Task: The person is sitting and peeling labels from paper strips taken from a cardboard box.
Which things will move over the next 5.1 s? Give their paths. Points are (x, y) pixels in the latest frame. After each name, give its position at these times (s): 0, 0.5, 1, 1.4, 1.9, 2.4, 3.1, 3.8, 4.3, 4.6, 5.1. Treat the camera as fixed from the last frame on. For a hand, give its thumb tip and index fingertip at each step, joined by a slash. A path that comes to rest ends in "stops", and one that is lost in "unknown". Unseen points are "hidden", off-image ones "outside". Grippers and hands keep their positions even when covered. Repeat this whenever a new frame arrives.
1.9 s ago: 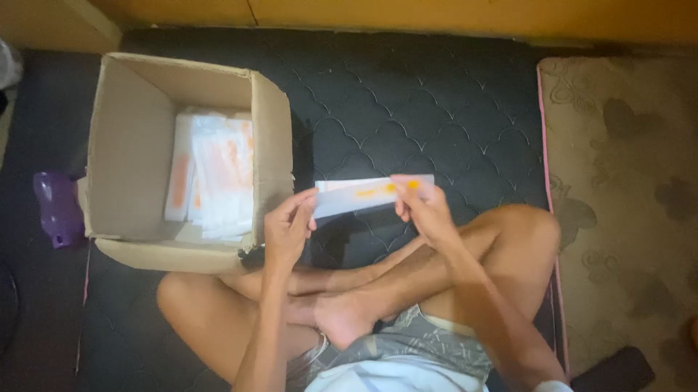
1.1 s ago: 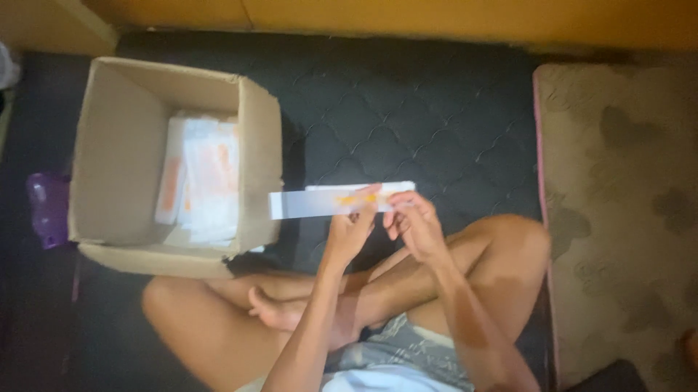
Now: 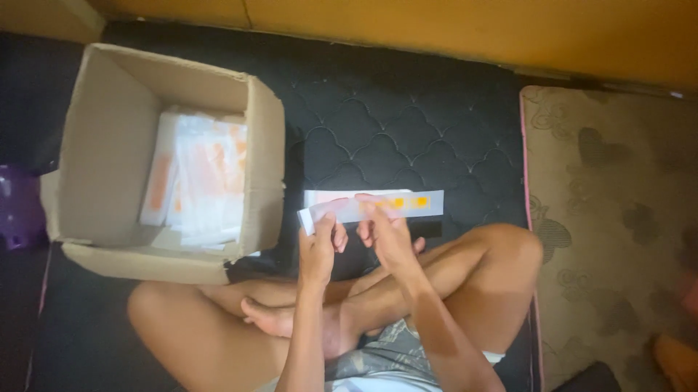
translucent strip with orange print: (371, 206) (353, 202) (358, 197) (355, 201) (357, 216) (362, 236) (324, 212) (351, 204) (352, 208) (381, 211) (357, 208)
left hand: (328, 210)/(338, 242) (310, 200)/(319, 236) (311, 198)/(332, 189) (309, 200)/(318, 181) (366, 224)/(342, 189) (354, 216)/(353, 210) (280, 189)/(294, 180) (315, 207)/(321, 188) (298, 209)/(311, 198) (323, 214)/(336, 203) (301, 211)/(312, 200)
right hand: (369, 203)/(358, 201) (408, 195)/(398, 186) (415, 192)/(404, 182) (413, 194)/(406, 184) (358, 218)/(345, 209) (353, 228)/(344, 234) (372, 230)/(370, 241) (410, 213)/(408, 195) (416, 209)/(412, 196) (359, 220)/(360, 241) (405, 204)/(397, 206)

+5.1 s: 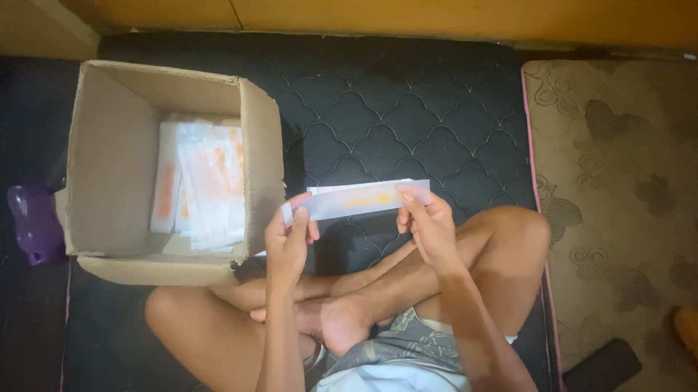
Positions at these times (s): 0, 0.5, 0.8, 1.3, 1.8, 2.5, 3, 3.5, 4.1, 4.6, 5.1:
translucent strip with orange print: (357, 201) (341, 181) (359, 220) (352, 218) (350, 218) (366, 196) (365, 192) (363, 191) (361, 193) (360, 192) (345, 197)
left hand: (301, 208)/(312, 197) (310, 214)/(316, 198) (336, 234)/(354, 226) (333, 209)/(341, 214) (330, 204)/(340, 207) (299, 201)/(305, 197) (311, 192)/(309, 176) (311, 193)/(312, 183) (344, 210)/(349, 181) (342, 207)/(347, 178) (320, 183)/(322, 159)
right hand: (404, 194)/(397, 196) (419, 188)/(429, 170) (366, 216)/(356, 190) (351, 217)/(349, 212) (351, 222)/(346, 215) (428, 191)/(428, 188) (422, 191)/(422, 168) (413, 190)/(413, 177) (398, 203)/(396, 177) (393, 205)/(387, 181) (389, 209)/(385, 169)

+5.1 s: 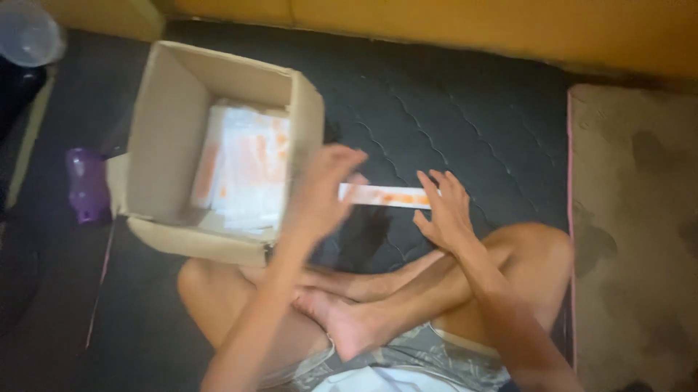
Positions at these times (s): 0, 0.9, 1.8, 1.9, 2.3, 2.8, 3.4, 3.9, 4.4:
translucent strip with orange print: (376, 196) (392, 194) stops
translucent strip with orange print: hidden hidden (403, 213) (409, 228) (405, 222) (385, 202) (395, 205) (399, 204) (407, 232)
left hand: (360, 178)/(365, 155) (273, 183)/(263, 181) (378, 232)/(383, 233) (389, 246)/(393, 244) (380, 239)/(384, 231) (351, 198)/(329, 178) (341, 215)/(347, 212) (328, 225)/(348, 195) (412, 224)/(412, 232)
right hand: (419, 214)/(420, 174) (282, 213)/(303, 159) (417, 200)/(391, 184) (441, 193)/(418, 183) (444, 197)/(440, 192) (431, 213)/(431, 207) (448, 203)/(450, 200) (450, 207)/(461, 179) (432, 212)/(432, 206)

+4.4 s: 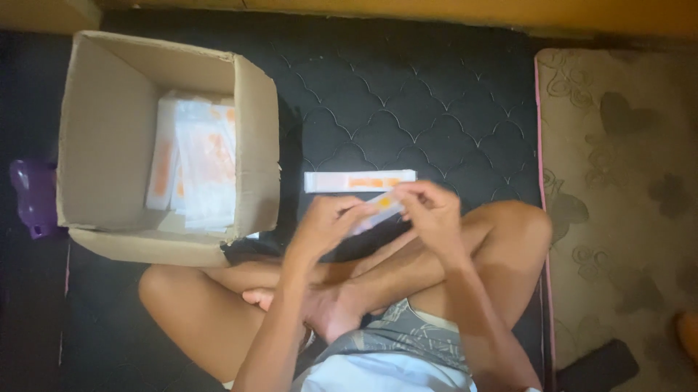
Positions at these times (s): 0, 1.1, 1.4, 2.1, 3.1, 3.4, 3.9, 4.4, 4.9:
translucent strip with orange print: (371, 216) (378, 183) (365, 199) (356, 189) (341, 202) (338, 200) (339, 203) (345, 204) (354, 193)
left hand: (374, 207)/(376, 215) (327, 194)/(327, 185) (313, 204)/(314, 197) (309, 201)/(294, 181) (318, 198)/(331, 189) (312, 199)/(324, 189) (317, 201)/(328, 191) (314, 199)/(333, 191) (303, 191)/(324, 180)
right hand: (395, 193)/(394, 187) (385, 201)/(371, 206) (373, 188)/(360, 194) (419, 180)/(405, 167) (401, 193)/(382, 188) (396, 196)/(387, 180) (389, 190)/(378, 184) (412, 185)/(398, 177) (418, 182)/(409, 173)

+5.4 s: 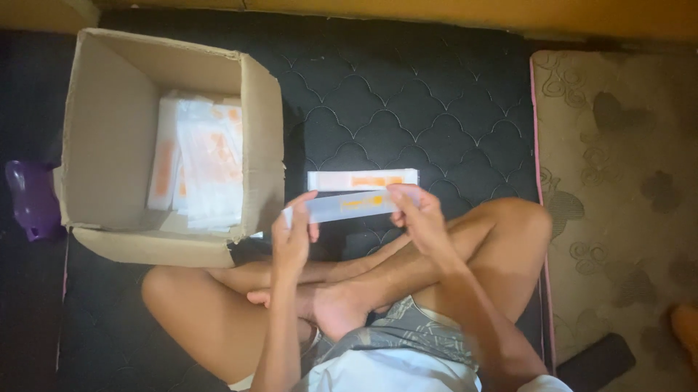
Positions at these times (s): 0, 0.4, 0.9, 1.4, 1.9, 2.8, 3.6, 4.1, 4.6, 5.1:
translucent strip with orange print: (350, 205) (362, 226) (335, 196) (373, 223) (379, 201) (371, 203) (363, 206) (382, 205) (379, 192) (359, 194)
left hand: (299, 206)/(313, 193) (339, 185)/(344, 207) (300, 162)/(310, 160) (378, 207)/(386, 220) (339, 213)/(346, 221) (325, 217)/(332, 217) (316, 200)/(329, 189) (353, 221)/(358, 219) (320, 202)/(329, 197) (298, 193)/(308, 197)
right hand: (395, 194)/(390, 189) (360, 206)/(349, 204) (386, 225)/(383, 244) (393, 199)/(377, 188) (442, 164)/(419, 162) (408, 173)/(412, 199) (393, 196)/(400, 166) (423, 175)/(423, 166) (352, 213)/(354, 208) (396, 183)/(395, 177)

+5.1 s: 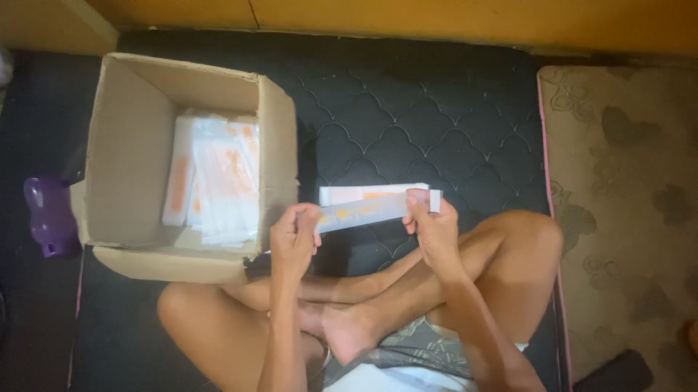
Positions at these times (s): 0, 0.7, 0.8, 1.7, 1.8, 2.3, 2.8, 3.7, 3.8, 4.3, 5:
translucent strip with orange print: (371, 210) (379, 207) (380, 206) (378, 208) (375, 207) (380, 229) (377, 189) (379, 160) (376, 160) (382, 171) (377, 181)
left hand: (311, 210)/(321, 213) (314, 204)/(321, 204) (315, 205)/(324, 204) (321, 213)/(329, 212) (316, 212)/(325, 212) (310, 237)/(316, 235) (299, 204)/(303, 206) (311, 159)/(319, 169) (312, 160)/(320, 169) (312, 168)/(319, 176) (316, 177)/(323, 182)
right hand: (408, 199)/(406, 192) (425, 195)/(418, 190) (426, 194)/(421, 188) (420, 196)/(416, 195) (419, 194)/(414, 193) (433, 213)/(427, 207) (434, 160)/(427, 160) (428, 147)/(422, 142) (423, 152)/(418, 147) (424, 159)/(426, 157) (417, 171)/(415, 174)

